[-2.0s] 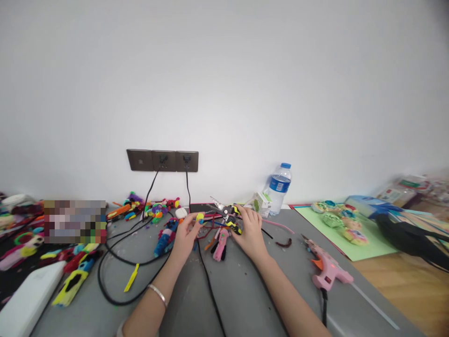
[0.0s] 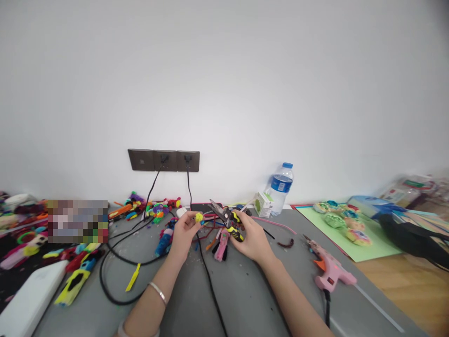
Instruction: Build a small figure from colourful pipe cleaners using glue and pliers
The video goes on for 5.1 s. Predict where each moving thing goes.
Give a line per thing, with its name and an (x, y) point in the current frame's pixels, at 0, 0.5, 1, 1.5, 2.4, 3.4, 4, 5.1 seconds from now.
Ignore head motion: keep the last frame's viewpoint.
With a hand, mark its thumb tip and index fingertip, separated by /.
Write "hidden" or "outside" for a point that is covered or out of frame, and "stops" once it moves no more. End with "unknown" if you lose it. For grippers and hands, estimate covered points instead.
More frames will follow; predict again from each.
black and yellow pliers: (232, 223) (227, 230) (229, 230) (231, 225) (229, 229) (227, 231) (229, 229) (225, 233)
left hand: (203, 222)/(200, 216) (201, 223)/(200, 215) (201, 224)/(202, 216) (202, 222)/(202, 214) (196, 216)/(196, 212) (197, 218)/(198, 214) (197, 217)/(197, 213) (195, 214)/(198, 219)
right hand: (233, 233)/(231, 212) (231, 241)/(224, 221) (236, 241)/(226, 225) (236, 237)/(229, 217) (232, 240)/(226, 218) (232, 243)/(223, 228) (233, 240)/(226, 222) (230, 246)/(222, 224)

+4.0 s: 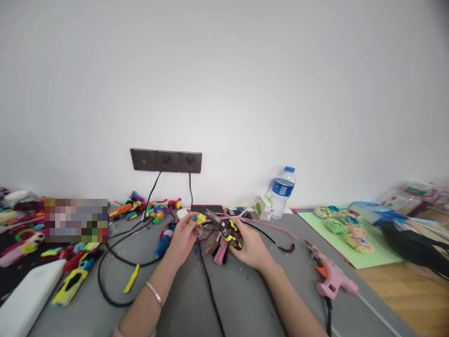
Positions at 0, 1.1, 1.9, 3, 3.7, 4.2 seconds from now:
left hand: (198, 218)/(198, 215) (196, 215)/(199, 221) (198, 216)/(197, 225) (201, 223)/(195, 217) (203, 226)/(200, 221) (204, 225)/(202, 219)

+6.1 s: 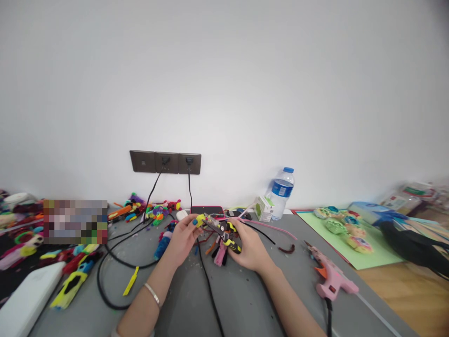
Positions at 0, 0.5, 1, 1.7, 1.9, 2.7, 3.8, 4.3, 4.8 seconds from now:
black and yellow pliers: (227, 234) (228, 232) (231, 228) (292, 264) (276, 251) (268, 246) stops
right hand: (230, 245)/(226, 222) (231, 244)/(227, 222) (233, 240)/(230, 217) (288, 261)/(272, 262) (269, 252)/(277, 251) (226, 224)/(223, 215) (208, 222)/(207, 219) stops

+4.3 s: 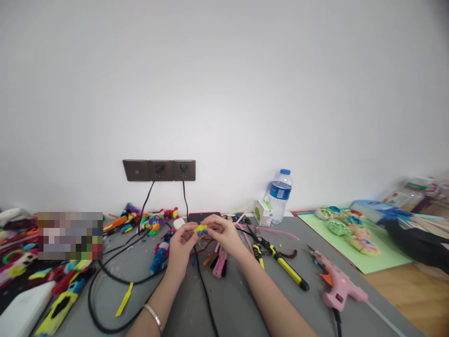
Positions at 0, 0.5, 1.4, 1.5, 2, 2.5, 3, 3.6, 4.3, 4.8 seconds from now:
small yellow pipe cleaner piece: (201, 228) (202, 229) (200, 231) (199, 231) (200, 228) (200, 230) (202, 230) (201, 232) (203, 231) (207, 234)
left hand: (199, 232)/(197, 228) (199, 233)/(197, 231) (201, 233)/(201, 230) (201, 232)/(201, 230) (199, 228)/(198, 230) (201, 232)/(200, 233) (201, 233)/(199, 230) (199, 231)/(198, 234) (203, 232)/(201, 232) (207, 236)/(204, 235)

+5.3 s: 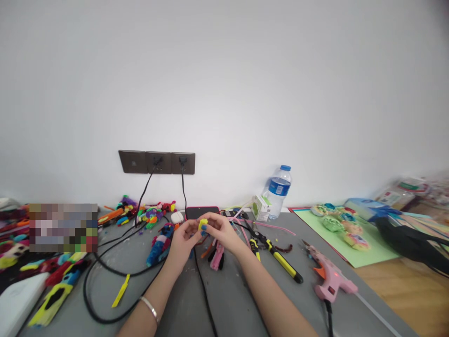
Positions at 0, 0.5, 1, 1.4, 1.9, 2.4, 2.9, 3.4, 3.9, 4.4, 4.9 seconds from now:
left hand: (204, 230)/(201, 226) (205, 230)/(202, 227) (201, 227)/(199, 222) (203, 232)/(199, 226) (197, 227)/(196, 223) (195, 224)/(194, 218) (198, 226)/(198, 223) (197, 225)/(196, 224) (199, 228)/(197, 221) (198, 226)/(197, 224) (199, 227)/(197, 228)
right hand: (202, 225)/(200, 223) (203, 223)/(198, 221) (220, 206)/(211, 207) (201, 224)/(202, 223) (204, 224)/(204, 221) (202, 227)/(201, 219) (202, 226)/(203, 225) (202, 226)/(201, 221) (204, 222)/(203, 219) (204, 225)/(204, 225) (202, 227)/(205, 227)

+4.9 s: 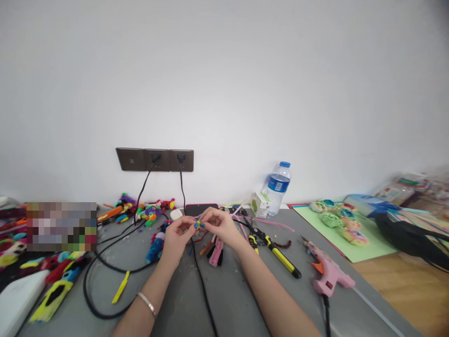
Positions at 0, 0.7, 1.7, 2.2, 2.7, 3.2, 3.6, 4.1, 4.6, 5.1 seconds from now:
small yellow pipe cleaner piece: (198, 224) (187, 214) (188, 217) (188, 217) (185, 223) (186, 224) (186, 224) (187, 225) (187, 225) (189, 229)
pale pink pipe cleaner: (242, 227) hidden (214, 204) (221, 216) (221, 216) (221, 216) (215, 218) (216, 219) (214, 220) (207, 222)
left hand: (197, 224)/(195, 225) (188, 218)/(182, 217) (189, 218)/(186, 212) (189, 219)/(187, 211) (185, 220)/(188, 214) (187, 220)/(190, 215) (187, 221)/(190, 216) (187, 221)/(190, 217) (188, 221)/(191, 217) (199, 227)/(196, 225)
right hand: (201, 224)/(203, 224) (233, 198)/(230, 194) (227, 205)/(221, 208) (234, 203)/(231, 195) (233, 213)/(226, 203) (230, 209)/(221, 207) (222, 216)/(214, 215) (228, 216)/(221, 217) (226, 221)/(218, 218) (219, 216)/(212, 218)

